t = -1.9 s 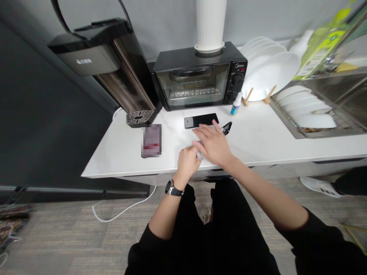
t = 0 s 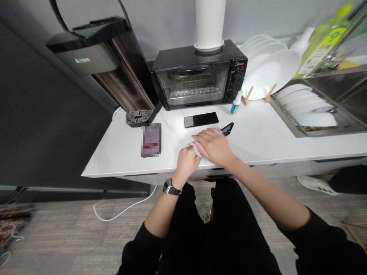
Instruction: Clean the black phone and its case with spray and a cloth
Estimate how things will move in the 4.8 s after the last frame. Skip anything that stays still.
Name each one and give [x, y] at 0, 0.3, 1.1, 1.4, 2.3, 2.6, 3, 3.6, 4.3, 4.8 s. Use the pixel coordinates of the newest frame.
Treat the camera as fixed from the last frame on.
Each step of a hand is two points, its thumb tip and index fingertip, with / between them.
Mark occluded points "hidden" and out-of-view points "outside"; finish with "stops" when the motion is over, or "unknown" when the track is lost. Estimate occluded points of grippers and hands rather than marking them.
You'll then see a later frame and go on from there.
white cleaning cloth: [202, 146] [217, 133] [200, 150] [215, 135] [211, 138] [203, 144] [210, 139] [208, 140] [198, 149] [197, 149]
left hand: [197, 151]/[199, 150] [203, 148]/[203, 144] [197, 153]/[199, 154] [203, 149]/[203, 146] [201, 150]/[202, 148] [200, 151]/[200, 152] [202, 149]/[202, 148] [201, 149]/[202, 148] [198, 152]/[200, 152] [197, 152]/[199, 153]
right hand: [197, 141]/[194, 138] [211, 127]/[206, 128] [196, 145]/[193, 141] [210, 129]/[206, 132] [207, 131]/[207, 134] [199, 138]/[198, 140] [205, 131]/[203, 135] [205, 131]/[202, 135] [193, 143]/[190, 143] [191, 145]/[187, 144]

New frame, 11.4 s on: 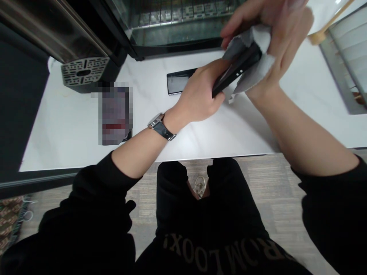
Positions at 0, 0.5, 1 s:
black phone case: [235, 71] [237, 71] [226, 78]
white cleaning cloth: [252, 60] [253, 57] [243, 66]
right hand: outside/[215, 39] outside/[215, 50] [265, 3]/[219, 49]

